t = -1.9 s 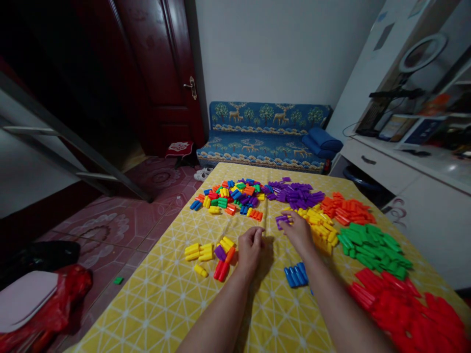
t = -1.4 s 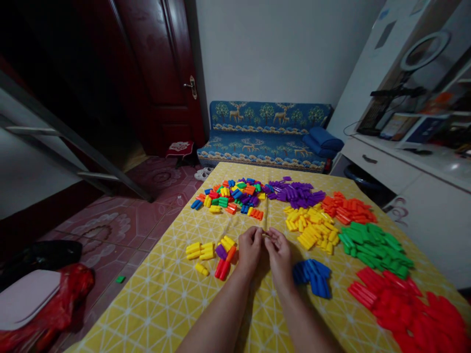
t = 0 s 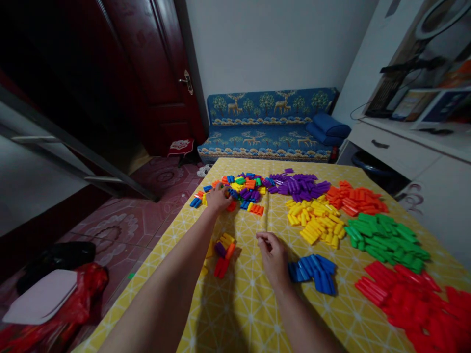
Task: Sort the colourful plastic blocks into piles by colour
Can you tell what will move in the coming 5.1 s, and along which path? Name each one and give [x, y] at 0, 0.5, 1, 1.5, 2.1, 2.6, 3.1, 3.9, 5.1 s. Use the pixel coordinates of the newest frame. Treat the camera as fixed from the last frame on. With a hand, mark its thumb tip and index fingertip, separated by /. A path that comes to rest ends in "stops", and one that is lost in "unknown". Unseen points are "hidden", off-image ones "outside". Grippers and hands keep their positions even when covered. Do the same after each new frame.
bunch of mixed-colour blocks: [220, 201] [226, 225] [225, 222] [225, 226] [225, 226] hidden hidden hidden hidden
orange block: hidden hidden hidden [250, 238] [250, 238] [250, 238] [250, 238] [256, 240] [296, 221]
left hand: [233, 196]/[230, 188] [236, 215]/[235, 209] [216, 202]/[215, 201] [220, 192]/[215, 183] [247, 202]/[247, 199] [253, 220]/[257, 210] [256, 214]/[257, 201] [250, 247]/[255, 238] [263, 220]/[269, 226]
right hand: [261, 239]/[256, 237] [261, 240]/[256, 238] [260, 239]/[256, 237] [260, 239]/[256, 238] [261, 238]/[257, 236] [263, 238]/[262, 230] [263, 238]/[262, 231] [267, 238]/[266, 231] [292, 221]/[292, 220]

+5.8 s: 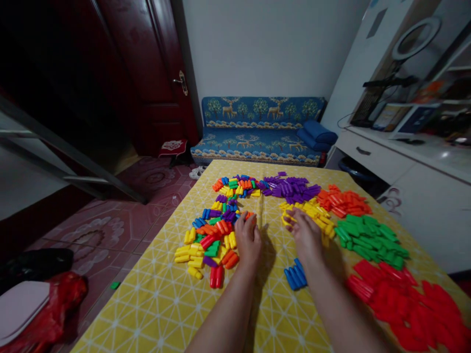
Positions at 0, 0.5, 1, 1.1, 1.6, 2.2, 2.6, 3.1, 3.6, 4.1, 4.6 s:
orange block: [250, 215] [252, 215] [260, 224] [261, 225] [270, 234] [265, 237] [290, 229] hidden hidden hidden hidden
blue block: hidden hidden hidden hidden hidden [244, 224] [263, 231] [271, 234] [284, 236] [285, 257] hidden
orange block: hidden hidden hidden hidden hidden hidden hidden [235, 226] [235, 226] [237, 223] [260, 225]
left hand: [254, 227]/[257, 216] [257, 234]/[255, 217] [258, 227]/[256, 221] [256, 225]/[257, 223] [258, 228]/[261, 222] [251, 229]/[252, 225] [260, 229]/[263, 221] [267, 232]/[270, 225] [271, 232]/[275, 232] [245, 228]/[244, 215] [260, 225]/[262, 216]
right hand: [296, 211]/[293, 211] [269, 238]/[262, 235] [273, 238]/[269, 232] [272, 239]/[273, 230] [269, 238]/[269, 231] [267, 237]/[266, 234] [294, 228]/[291, 224] [322, 207]/[332, 202] [281, 239]/[279, 228] [282, 240]/[279, 240] [276, 240]/[277, 227]

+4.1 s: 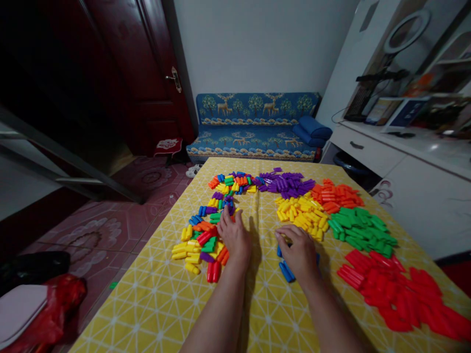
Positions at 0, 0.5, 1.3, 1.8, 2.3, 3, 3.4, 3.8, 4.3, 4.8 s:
orange block: [233, 219] [255, 220] [268, 234] [298, 212] hidden hidden hidden hidden hidden hidden
purple block: hidden [238, 213] [238, 213] [238, 213] [238, 213] [237, 213] [241, 215] [242, 219] [259, 221] [277, 224]
red block: hidden [231, 223] [231, 223] [231, 223] [231, 223] hidden hidden hidden [247, 228] [251, 227]
left hand: [241, 224]/[240, 211] [255, 220]/[257, 212] [262, 223]/[268, 220] [261, 224]/[264, 221] [256, 225]/[261, 219] [242, 225]/[243, 215] [238, 223]/[239, 219] [245, 225]/[245, 219] [255, 224]/[258, 217] [262, 224]/[260, 212]
right hand: [277, 234]/[274, 234] [270, 234]/[271, 221] [270, 234]/[272, 227] [297, 212]/[300, 211] unknown

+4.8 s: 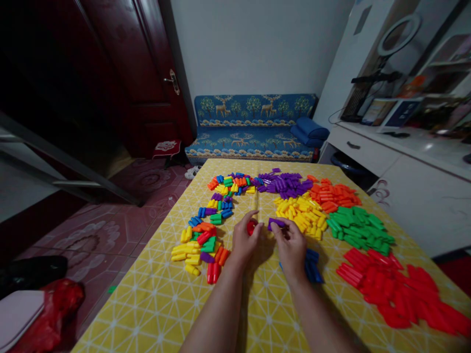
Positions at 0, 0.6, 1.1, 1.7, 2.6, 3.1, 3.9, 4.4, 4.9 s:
yellow block: hidden [241, 227] [258, 229] hidden hidden hidden hidden hidden hidden
red block: [251, 227] [238, 214] [250, 218] [265, 221] [276, 226] [331, 243] hidden hidden hidden
orange block: hidden hidden hidden [206, 227] [206, 227] [206, 227] [206, 227] [206, 227] [220, 221]
left hand: [262, 224]/[260, 212] [234, 216]/[232, 205] [251, 221]/[248, 208] [270, 224]/[264, 217] [273, 228]/[270, 220] [259, 221]/[261, 222] [255, 224]/[259, 223] [242, 220]/[243, 212] [218, 226]/[211, 220]
right hand: [274, 223]/[276, 220] [267, 212]/[267, 206] [258, 232]/[259, 221] [280, 222]/[282, 212] [275, 223]/[276, 220] [335, 233]/[332, 234] [267, 236]/[266, 223] [286, 221]/[289, 211] [274, 229]/[275, 217]

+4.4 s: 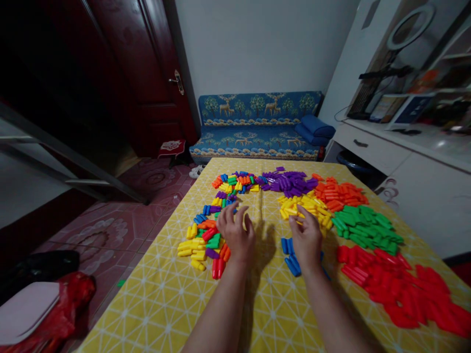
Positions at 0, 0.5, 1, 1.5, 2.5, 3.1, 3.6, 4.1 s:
orange block: [210, 224] [224, 218] [239, 213] [269, 224] hidden hidden hidden hidden
orange block: hidden hidden hidden [237, 218] [237, 218] [239, 218] [245, 215] [270, 228]
left hand: [246, 218]/[247, 209] [222, 223]/[215, 217] [245, 213]/[247, 209] [264, 219]/[274, 217] [267, 225]/[272, 222] [247, 229]/[243, 213] [246, 215]/[244, 207] [264, 223]/[270, 220]
right hand: [290, 219]/[293, 209] [277, 226]/[279, 215] [266, 230]/[267, 218] [268, 229]/[268, 219] [325, 195]/[334, 189] [263, 235]/[262, 227] [262, 234]/[263, 225] [267, 232]/[268, 224]

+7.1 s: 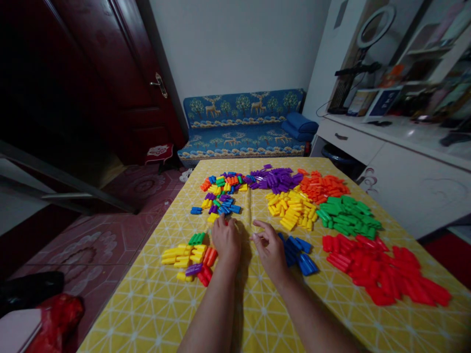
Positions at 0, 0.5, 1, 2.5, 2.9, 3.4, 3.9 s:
red block: hidden hidden [232, 234] [362, 239] hidden hidden hidden
red block: hidden hidden hidden [247, 237] [248, 235] [305, 221] [344, 240]
small green block: [221, 229] [230, 226] [233, 226] hidden hidden [239, 222] [240, 223]
left hand: [233, 227]/[235, 221] [228, 226]/[235, 219] [239, 231]/[235, 224] [240, 217]/[249, 214] [234, 214]/[249, 210] [235, 216]/[237, 211] [240, 227]/[242, 217]
right hand: [255, 233]/[254, 223] [252, 236]/[249, 226] [250, 236]/[248, 226] [346, 232]/[344, 235] [252, 240]/[247, 222] [301, 223]/[301, 211] [331, 232]/[333, 226]

